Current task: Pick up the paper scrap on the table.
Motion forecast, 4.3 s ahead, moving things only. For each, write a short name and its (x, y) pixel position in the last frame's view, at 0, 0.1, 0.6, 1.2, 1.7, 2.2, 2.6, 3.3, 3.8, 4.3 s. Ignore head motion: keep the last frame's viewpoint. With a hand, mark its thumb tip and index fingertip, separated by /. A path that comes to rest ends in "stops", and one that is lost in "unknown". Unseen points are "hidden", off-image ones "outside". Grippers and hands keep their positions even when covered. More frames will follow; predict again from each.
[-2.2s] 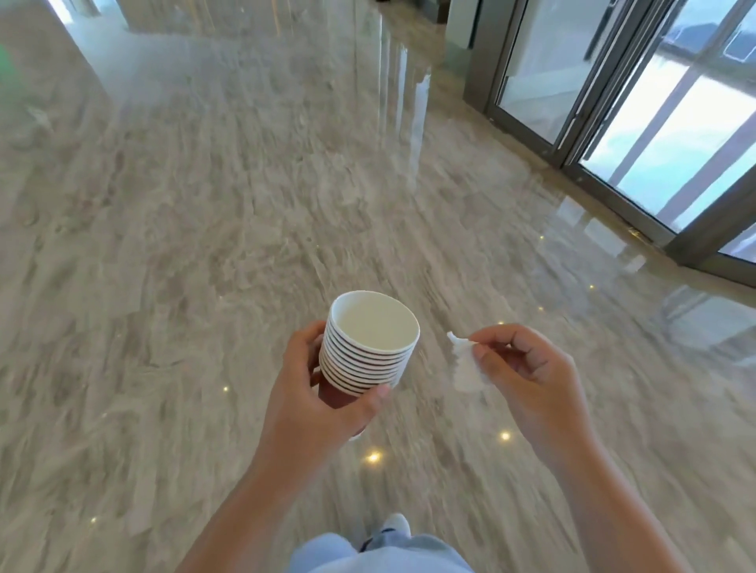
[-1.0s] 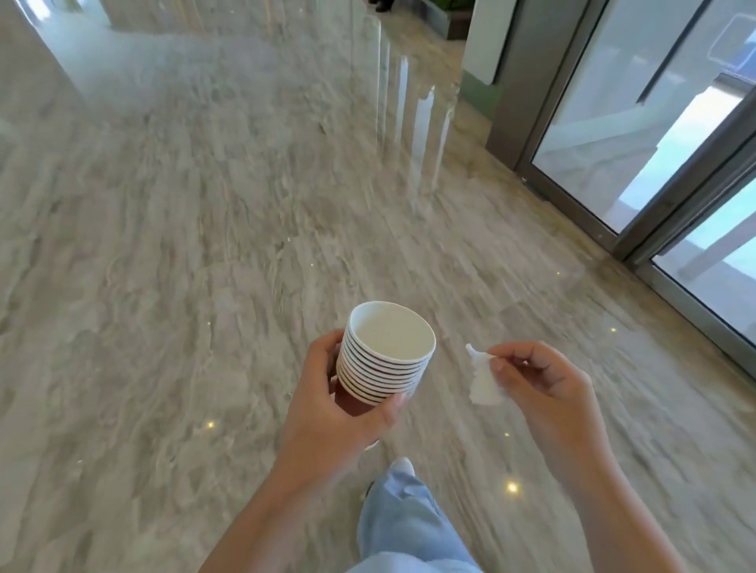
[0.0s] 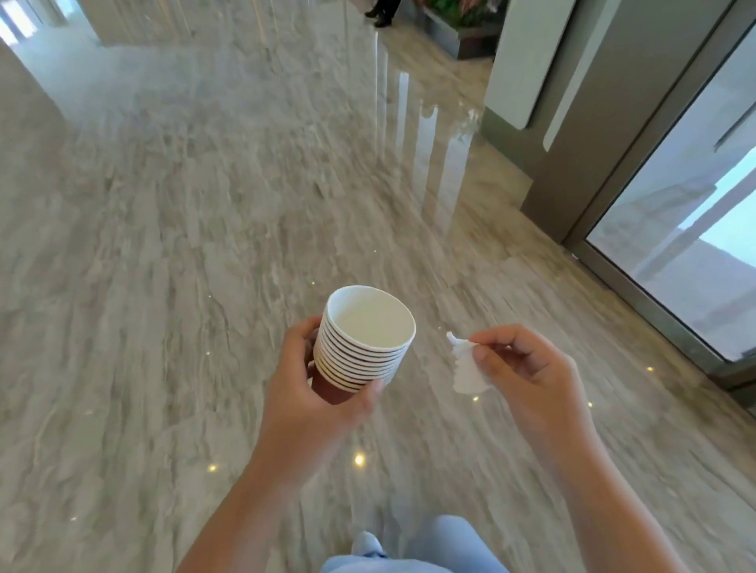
stack of red paper cups: (359, 348) (369, 288) (432, 79) (397, 25) outside outside outside outside outside outside
white paper scrap: (468, 365) (464, 313) (475, 122) (435, 32) (449, 1) outside outside outside outside outside
left hand: (382, 397)/(341, 320) (387, 326)/(353, 267) (441, 102)/(425, 64) (403, 33)/(390, 22) outside outside outside outside outside outside
right hand: (471, 351)/(469, 347) (467, 304)/(466, 296) (477, 121)/(476, 107) (437, 31)/(435, 23) (451, 1)/outside outside outside outside outside outside

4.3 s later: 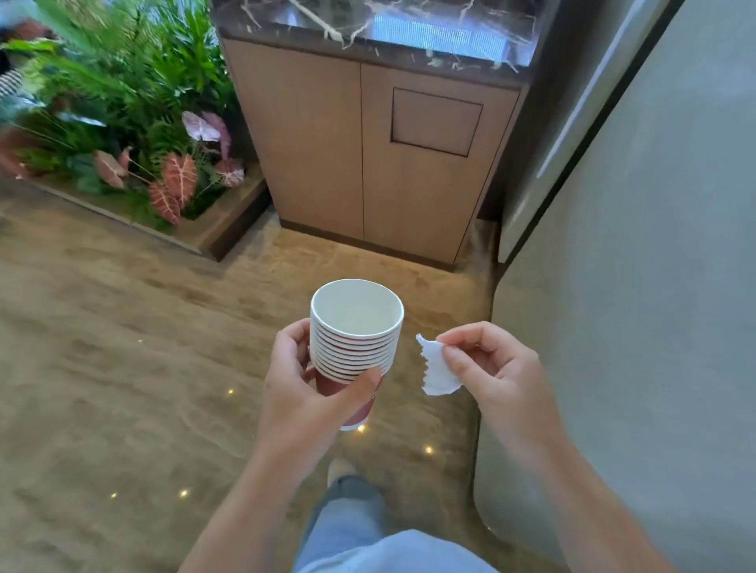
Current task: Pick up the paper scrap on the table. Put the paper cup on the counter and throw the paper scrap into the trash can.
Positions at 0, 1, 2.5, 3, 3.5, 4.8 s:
stack of red paper cups: (352, 348) (362, 38) outside outside outside outside
white paper scrap: (437, 366) (430, 46) outside outside outside outside
left hand: (379, 385)/(331, 325) (370, 44)/(352, 31) outside outside outside outside
right hand: (442, 349)/(437, 349) (438, 44)/(432, 29) outside outside outside outside

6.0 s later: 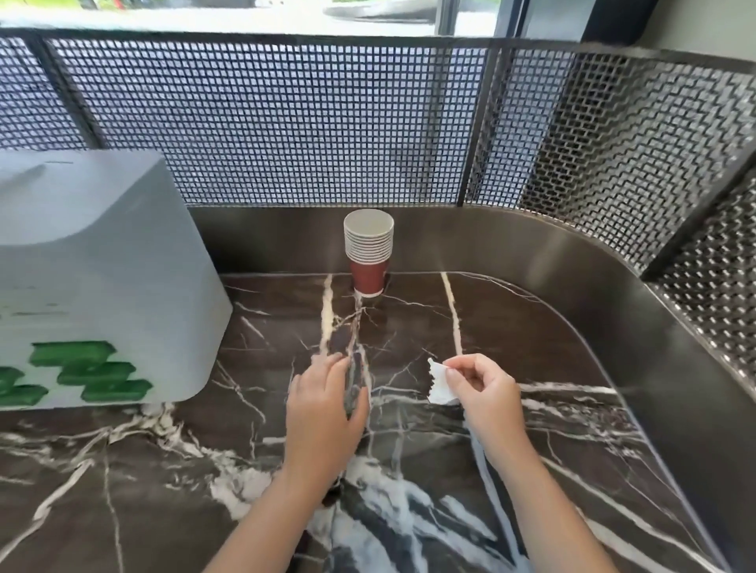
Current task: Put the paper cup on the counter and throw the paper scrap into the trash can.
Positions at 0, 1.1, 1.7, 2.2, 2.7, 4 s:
white paper scrap: (442, 383) outside outside outside outside hidden
left hand: (362, 397)/(347, 367) outside outside outside outside outside
right hand: (448, 371)/(441, 368) outside outside outside outside outside

